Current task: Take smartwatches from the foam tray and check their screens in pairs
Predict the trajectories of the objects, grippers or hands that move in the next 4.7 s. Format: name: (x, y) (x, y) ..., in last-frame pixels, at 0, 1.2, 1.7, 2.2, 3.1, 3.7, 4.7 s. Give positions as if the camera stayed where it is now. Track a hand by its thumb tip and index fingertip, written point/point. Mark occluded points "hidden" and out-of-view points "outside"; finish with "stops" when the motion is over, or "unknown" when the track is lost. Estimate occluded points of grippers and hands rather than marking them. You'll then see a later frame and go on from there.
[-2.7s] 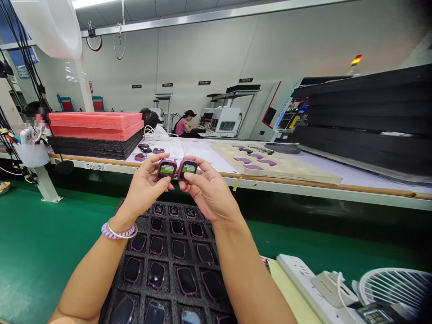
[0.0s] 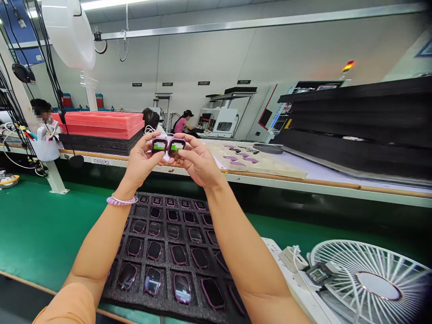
purple smartwatch: (159, 146) (131, 146) hidden hidden (126, 207) (125, 209) hidden
purple smartwatch: (176, 148) (226, 147) (189, 160) (163, 170) (138, 206) (142, 208) (142, 208)
purple smartwatch: (156, 213) (156, 213) (156, 213) (156, 213) hidden hidden (149, 154)
purple smartwatch: (173, 215) (173, 215) (173, 215) (173, 215) (173, 215) hidden (169, 162)
left hand: (171, 153)/(161, 134) (141, 151)/(138, 131) unknown
right hand: (178, 153)/(175, 137) (227, 140)/(215, 133) unknown

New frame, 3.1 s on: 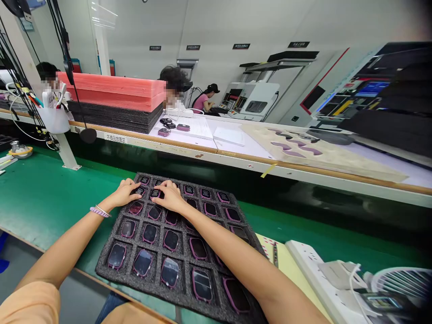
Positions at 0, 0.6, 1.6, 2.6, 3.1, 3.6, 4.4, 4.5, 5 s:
purple smartwatch: hidden hidden (190, 128) (198, 137) (200, 135) (201, 135) (200, 136) (202, 136) (204, 137)
purple smartwatch: (192, 203) hidden (209, 143) (218, 144) (219, 146) (218, 147) (221, 146) stops
left hand: (141, 196)/(141, 183) (179, 205)/(172, 196) (192, 134)/(183, 128) (200, 144)/(196, 124) (201, 143)/(193, 124) (201, 143)/(195, 125) (201, 145)/(194, 125) stops
right hand: (153, 200)/(154, 188) (188, 202)/(193, 202) (216, 147)/(205, 135) (225, 147)/(219, 131) (227, 149)/(218, 132) (227, 149)/(218, 133) (232, 149)/(221, 132) stops

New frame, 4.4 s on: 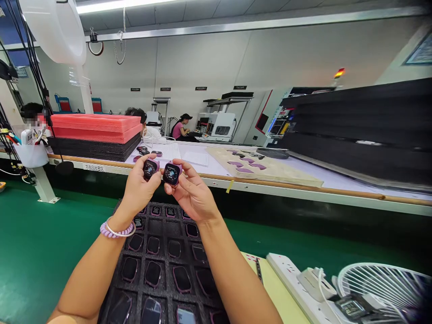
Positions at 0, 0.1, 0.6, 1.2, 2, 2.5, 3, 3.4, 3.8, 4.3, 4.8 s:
purple smartwatch: (150, 168) (150, 168) (151, 169) (151, 169) (157, 172) (159, 172) (161, 173) (160, 173) (160, 173) (163, 172) (164, 174)
purple smartwatch: (171, 174) (172, 173) (173, 173) (173, 173) (177, 172) (177, 172) (179, 173) (179, 173) (179, 173) (181, 172) (183, 174)
left hand: (162, 172)/(157, 156) (162, 172)/(157, 156) (164, 173)/(158, 156) (165, 172)/(159, 157) (155, 163)/(156, 159) (161, 177)/(159, 162) (165, 177)/(161, 163) (167, 176)/(160, 164) (166, 176)/(161, 163) (167, 179)/(163, 161) (164, 177)/(165, 163)
right hand: (178, 176)/(173, 162) (179, 176)/(174, 162) (180, 175)/(175, 161) (180, 176)/(175, 162) (185, 165)/(178, 160) (176, 179)/(177, 162) (177, 175)/(178, 163) (176, 179)/(177, 163) (177, 179)/(177, 163) (177, 180)/(180, 162) (179, 174)/(183, 164)

